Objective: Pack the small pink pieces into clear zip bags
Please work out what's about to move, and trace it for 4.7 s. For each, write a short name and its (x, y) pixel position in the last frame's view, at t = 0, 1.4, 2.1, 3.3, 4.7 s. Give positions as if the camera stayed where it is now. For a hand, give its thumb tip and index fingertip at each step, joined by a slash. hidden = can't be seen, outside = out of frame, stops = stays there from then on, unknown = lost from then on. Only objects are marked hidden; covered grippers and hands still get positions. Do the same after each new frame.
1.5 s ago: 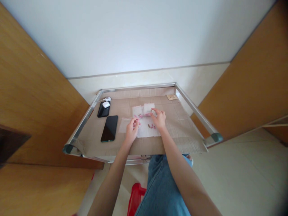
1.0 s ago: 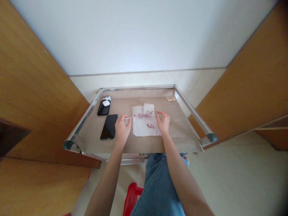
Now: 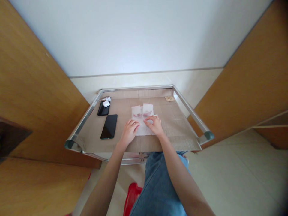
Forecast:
left hand: (139, 126)/(140, 126) (146, 128)/(142, 118) (146, 127)/(142, 120) stops
right hand: (144, 120)/(145, 121) (144, 122)/(144, 123) (153, 124)/(152, 123) (152, 124)/(151, 124) (149, 123)/(148, 123)

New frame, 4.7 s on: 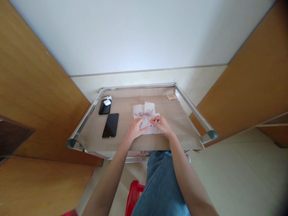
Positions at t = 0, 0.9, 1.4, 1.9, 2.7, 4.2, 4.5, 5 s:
small pink piece: hidden hidden (154, 126) (154, 125) (154, 125) (150, 121) hidden hidden
right hand: (151, 121)/(150, 122) (152, 125)/(152, 125) (153, 122)/(152, 122) (150, 122)/(150, 122) (155, 124)/(154, 123) (150, 122)/(149, 121) (155, 124)/(154, 123) (155, 126)/(154, 125)

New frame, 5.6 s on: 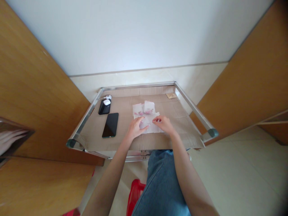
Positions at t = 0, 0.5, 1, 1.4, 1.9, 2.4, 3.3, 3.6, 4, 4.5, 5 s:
left hand: (148, 127)/(145, 118) (147, 126)/(145, 118) (146, 125)/(144, 118) (146, 125)/(144, 117) (146, 125)/(144, 117) (146, 125)/(144, 117) (145, 123)/(143, 116) (142, 121)/(141, 116) stops
right hand: (153, 121)/(153, 122) (150, 121)/(150, 123) (151, 122)/(150, 121) (150, 124)/(149, 122) (151, 122)/(150, 122) (152, 119)/(151, 119) (149, 120)/(148, 122) (150, 119)/(150, 120) (150, 119)/(150, 117) (150, 121)/(148, 118) (150, 121)/(147, 119)

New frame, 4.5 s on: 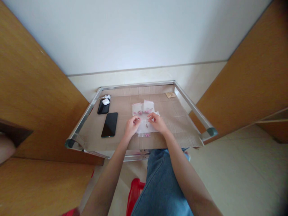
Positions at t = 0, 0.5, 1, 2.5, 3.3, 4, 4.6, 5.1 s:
right hand: (150, 120)/(148, 117) (149, 120)/(146, 118) (148, 120)/(145, 119) (144, 121)/(141, 116) (145, 121)/(141, 117) (147, 120)/(144, 116) (145, 120)/(143, 118) (147, 118)/(145, 116)

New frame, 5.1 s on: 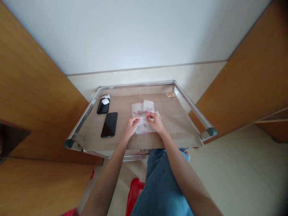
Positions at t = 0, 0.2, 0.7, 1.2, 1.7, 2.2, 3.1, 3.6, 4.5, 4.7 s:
clear zip bag: (141, 126) (142, 122) (139, 115) (129, 107) (132, 110) (131, 109) (131, 109) (130, 111) stops
left hand: (140, 120)/(141, 121) (141, 121)/(141, 120) (135, 117)/(137, 115) (129, 114)/(128, 109) (128, 113)/(130, 109) (126, 113)/(130, 111) (133, 115)/(129, 108) (131, 114)/(127, 107) (128, 114)/(124, 108) (127, 114)/(125, 108)
right hand: (147, 118)/(145, 116) (149, 116)/(147, 115) (150, 114)/(149, 111) (151, 114)/(149, 112) (150, 114)/(149, 112) (150, 114)/(149, 112) (150, 115)/(149, 113) (150, 114)/(149, 113) (161, 110)/(160, 111) (161, 110)/(160, 112)

